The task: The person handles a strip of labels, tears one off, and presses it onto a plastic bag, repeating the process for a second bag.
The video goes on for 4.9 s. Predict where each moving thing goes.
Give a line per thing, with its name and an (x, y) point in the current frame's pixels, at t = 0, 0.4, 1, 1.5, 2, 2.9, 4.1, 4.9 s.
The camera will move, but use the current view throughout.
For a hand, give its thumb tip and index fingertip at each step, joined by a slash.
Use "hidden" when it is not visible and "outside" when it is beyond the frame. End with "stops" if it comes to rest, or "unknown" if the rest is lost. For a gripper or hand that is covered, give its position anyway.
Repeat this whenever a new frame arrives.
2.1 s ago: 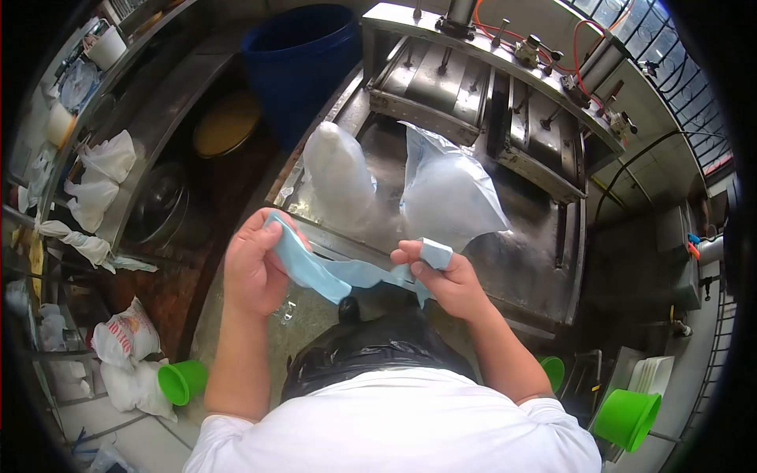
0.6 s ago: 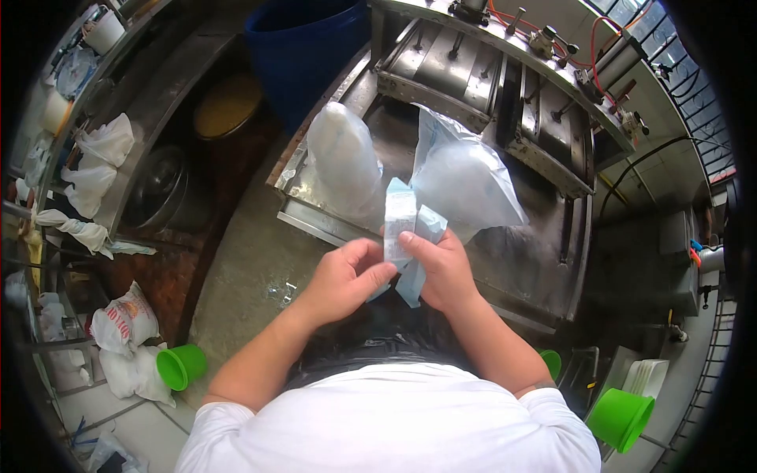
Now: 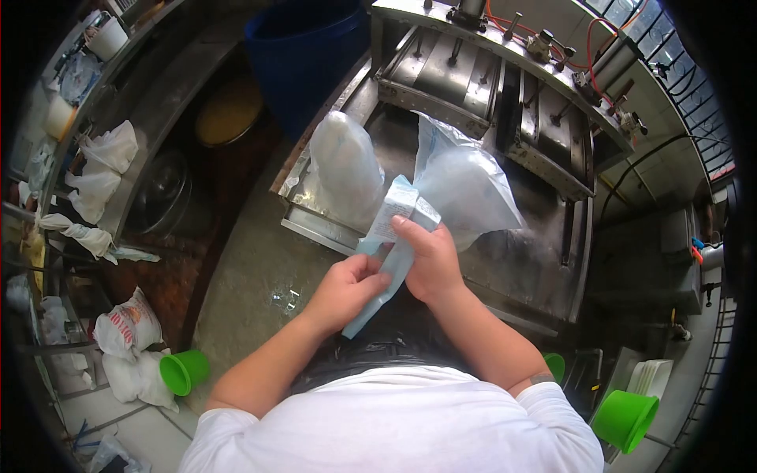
strip of labels on blue backing: (396, 236) (386, 230) (384, 227) (371, 236) (333, 258) (338, 268) (413, 293) (449, 309)
left hand: (385, 272)/(386, 267) (375, 271)/(377, 254) (381, 273)/(383, 259) (324, 306)/(335, 296) (311, 277)/(320, 229) (324, 293)/(336, 286) (271, 230)/(279, 242) (316, 230)/(318, 241)
right hand: (401, 215)/(398, 201) (384, 221)/(380, 204) (378, 228)/(370, 212) (414, 199)/(412, 184) (347, 255)/(337, 237) (361, 264)/(337, 217) (418, 269)/(408, 259) (456, 302)/(445, 281)

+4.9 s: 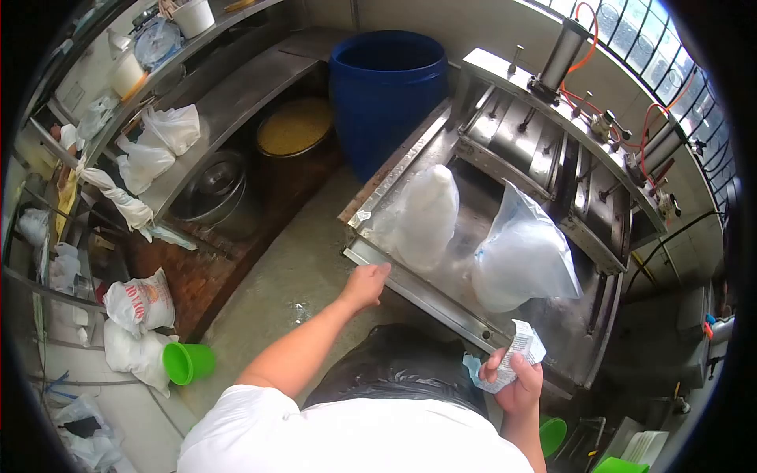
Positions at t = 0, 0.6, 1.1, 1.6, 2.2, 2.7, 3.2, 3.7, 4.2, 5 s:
strip of labels on blue backing: (511, 358) (518, 356) (519, 349) (502, 338) (473, 333) (448, 319) (455, 323) (446, 317) (404, 313) (463, 315)
small white label scrap: (363, 215) (364, 215) (363, 215) (365, 215) (341, 204) (350, 210) (359, 217) stops
left hand: (387, 268)/(386, 279) (370, 219)/(367, 220) (358, 208)/(357, 208) (367, 218)/(359, 213) (340, 199)/(339, 200) (354, 208)/(351, 210) (360, 230)/(353, 214) (344, 242)/(347, 236) (297, 299)/(298, 305) (388, 290)/(374, 269)
right hand: (519, 353)/(512, 335) (517, 355)/(509, 347) (517, 349)/(510, 343) (499, 337)/(493, 330) (469, 330)/(463, 325) (442, 318)/(439, 306) (452, 319)/(449, 307) (442, 311)/(438, 303) (402, 307)/(399, 301) (447, 322)/(439, 318)

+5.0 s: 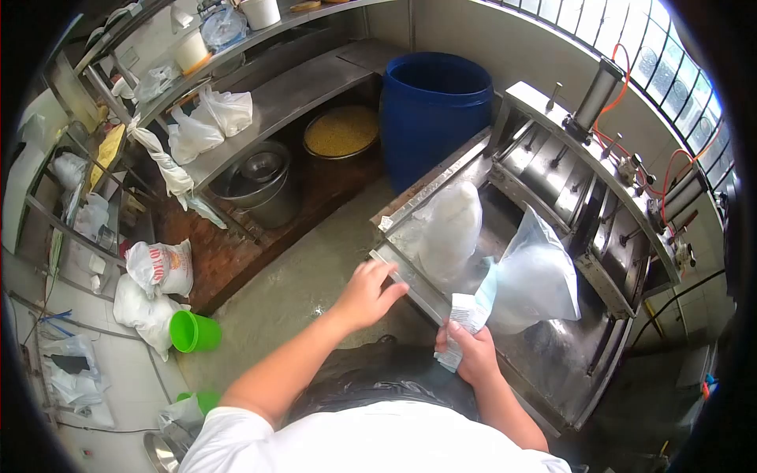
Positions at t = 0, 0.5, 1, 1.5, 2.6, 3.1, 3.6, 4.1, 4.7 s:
strip of labels on blue backing: (467, 319) (471, 355) (445, 326) (482, 300) (618, 334) (564, 306) (556, 316) (574, 317) (529, 332)
clear plastic bag: (447, 231) (448, 232) (443, 211) (448, 274) (543, 342) (521, 285) (511, 301) (521, 291) (521, 277)
left hand: (403, 285)/(395, 264) (429, 210)/(424, 212) (423, 184)/(419, 181) (410, 318)/(438, 310) (578, 246)/(571, 255) (522, 261)/(517, 266) (511, 275)/(506, 274) (487, 311)/(484, 272) (500, 312)/(508, 261)
right hand: (451, 323)/(445, 319) (473, 342)/(467, 339) (451, 324)/(448, 320) (480, 289)/(474, 279) (604, 327)/(606, 319) (550, 294)/(548, 294) (539, 307)/(539, 300) (560, 308)/(564, 302) (531, 301)/(527, 307)

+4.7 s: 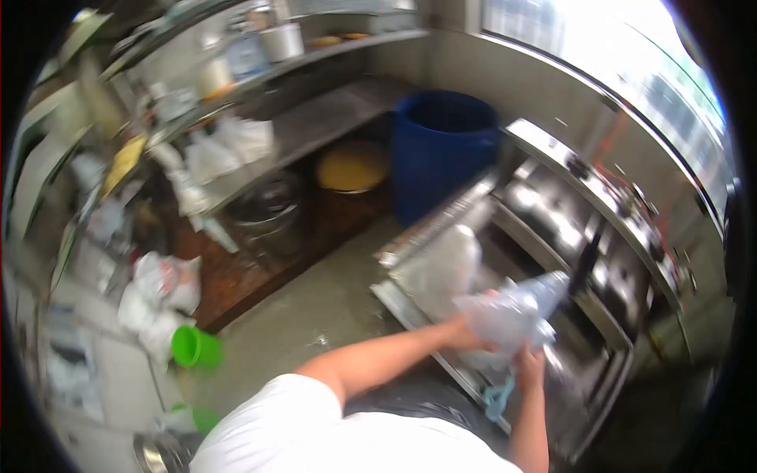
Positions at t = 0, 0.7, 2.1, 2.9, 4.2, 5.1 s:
strip of labels on blue backing: (520, 367) (495, 387) (467, 381) (490, 363) (497, 366) (530, 372)
clear plastic bag: (515, 313) (499, 313) (494, 308) stops
white printed label: hidden hidden hidden hidden (476, 364) (519, 354)
left hand: (492, 347)/(501, 298) (479, 349)/(487, 302) (466, 361)/(465, 360) (476, 341)/(478, 343) (471, 361)/(474, 359) (506, 373)/(515, 362)
right hand: (523, 337)/(519, 343) (507, 331)/(508, 321) (453, 378)/(450, 376) (485, 361)/(482, 351) (472, 373)/(471, 367) (526, 358)/(525, 352)

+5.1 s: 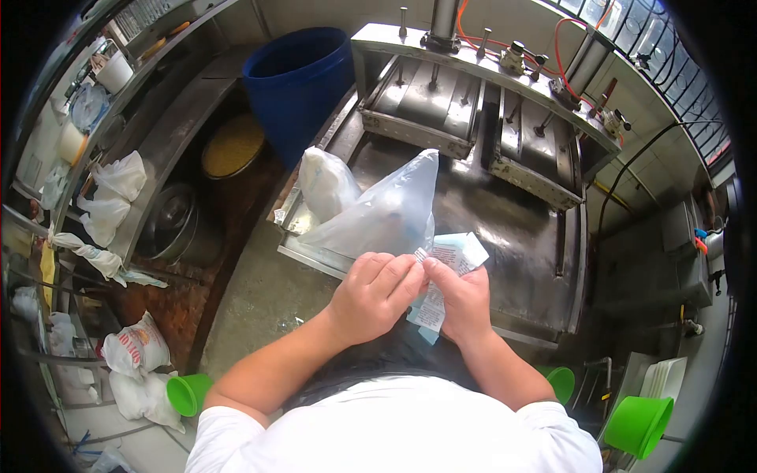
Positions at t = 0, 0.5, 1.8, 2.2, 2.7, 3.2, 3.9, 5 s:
strip of labels on blue backing: (447, 270) (443, 263) (432, 213) (431, 215) (471, 255) (456, 258) (444, 272) (448, 270)
clear plastic bag: (384, 213) (384, 213) (373, 202) (381, 208) (376, 222) (426, 206) (431, 198) (431, 198)
clear plastic bag: (326, 183) (326, 183) (326, 183) (326, 183) (326, 183) (326, 183) (322, 199) (295, 176)
white printed label: (421, 254) (409, 271) hidden hidden (377, 228) (413, 227) hidden hidden
left hand: (418, 282)/(419, 266) (404, 269)/(404, 266) (385, 221)/(380, 217) (373, 216)/(359, 212) (371, 263)/(350, 246) (425, 246)/(411, 206) (311, 197)/(290, 182) (251, 281)/(269, 229)
right hand: (433, 256)/(430, 249) (421, 273)/(419, 259) (401, 221)/(409, 197) (408, 224)/(415, 206) (457, 243)/(455, 235) (441, 236)/(446, 224) (424, 272)/(423, 268) (470, 252)/(440, 224)

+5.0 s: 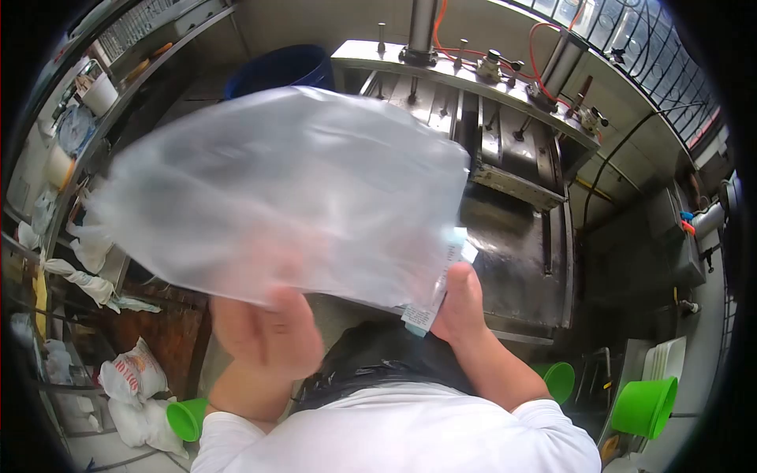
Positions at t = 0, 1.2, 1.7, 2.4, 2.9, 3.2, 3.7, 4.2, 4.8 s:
strip of labels on blue backing: (440, 278) (473, 356) (470, 306) (465, 260) (464, 238) (469, 257) (462, 239) (461, 236) (445, 255)
clear plastic bag: (290, 199) (395, 329) (443, 301) (408, 231) (406, 208) (416, 211) (398, 212) (386, 230) (377, 229)
left hand: (263, 300)/(275, 252) (395, 270)/(412, 272) (379, 230)/(386, 224) (385, 203)/(379, 205) (390, 210)/(387, 208) (368, 237)/(362, 234) (412, 258)/(400, 208) (381, 290)/(376, 256) (393, 271)/(388, 241)
right hand: (460, 260)/(429, 235) (473, 312)/(463, 292) (494, 247)/(486, 233) (448, 223)/(449, 231) (436, 228)/(438, 234) (451, 233)/(452, 241) (434, 227)/(432, 220) (440, 239)/(444, 221) (418, 245)/(419, 238)

